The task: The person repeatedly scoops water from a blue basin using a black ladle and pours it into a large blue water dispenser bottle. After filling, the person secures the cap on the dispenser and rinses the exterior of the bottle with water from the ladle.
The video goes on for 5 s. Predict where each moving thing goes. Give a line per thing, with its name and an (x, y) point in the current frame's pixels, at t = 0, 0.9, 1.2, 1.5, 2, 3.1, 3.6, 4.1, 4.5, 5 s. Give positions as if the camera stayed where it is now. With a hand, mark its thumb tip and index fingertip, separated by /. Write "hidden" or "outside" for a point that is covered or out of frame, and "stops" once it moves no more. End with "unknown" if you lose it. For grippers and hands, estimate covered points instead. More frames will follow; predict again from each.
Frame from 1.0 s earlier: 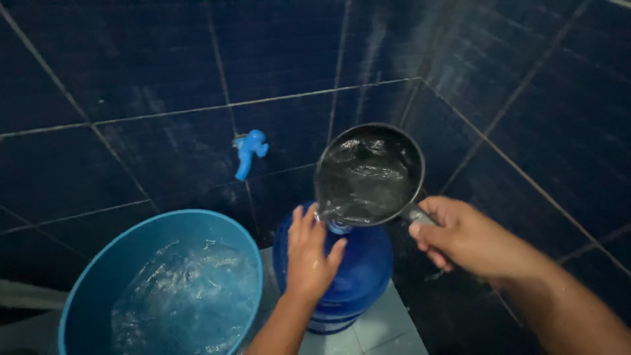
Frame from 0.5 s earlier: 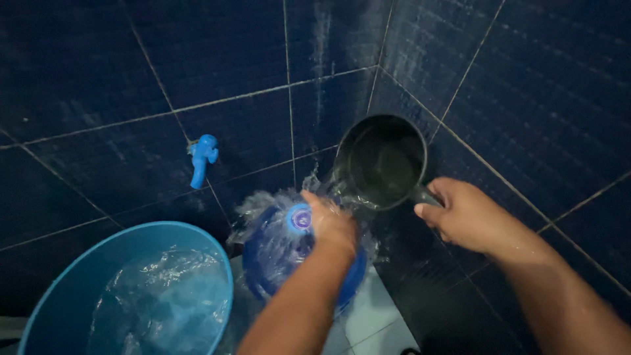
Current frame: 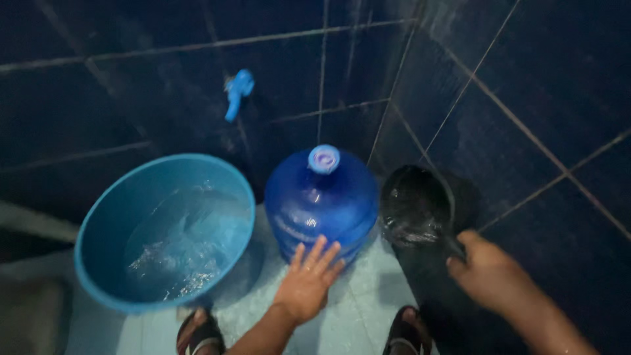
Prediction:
black plastic ladle: (418, 207) (135, 301) (144, 348) stops
left hand: (323, 293)/(342, 261) (270, 321)/(261, 324) (295, 258)/(290, 247) (326, 222)/(312, 178) (296, 210)/(293, 174) (288, 314)/(276, 310) (331, 210)/(304, 141) (336, 157)/(313, 114) (308, 39)/(291, 35) (339, 120)/(315, 69)
right hand: (449, 260)/(458, 242) (222, 267)/(226, 234) (309, 212)/(310, 179) (336, 201)/(336, 161) (371, 198)/(381, 168) (424, 300)/(430, 314) (388, 198)/(429, 120) (356, 150)/(392, 100) (507, 21)/(452, 14) (376, 83)/(401, 28)

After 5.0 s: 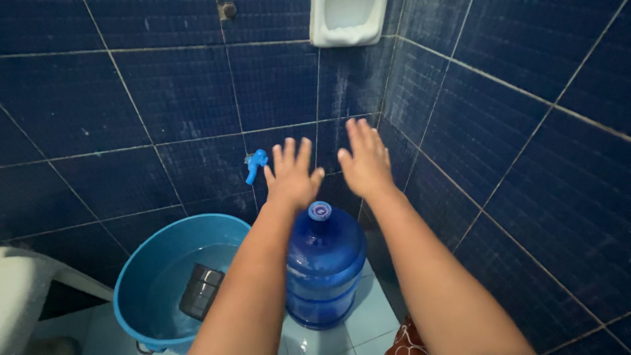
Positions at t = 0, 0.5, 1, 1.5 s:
left hand: (319, 173)/(303, 143) (305, 123)/(291, 122) (311, 128)/(273, 114) (341, 179)/(308, 141)
right hand: (340, 150)/(352, 119) (366, 114)/(365, 104) (355, 127)/(375, 112) (333, 161)/(349, 132)

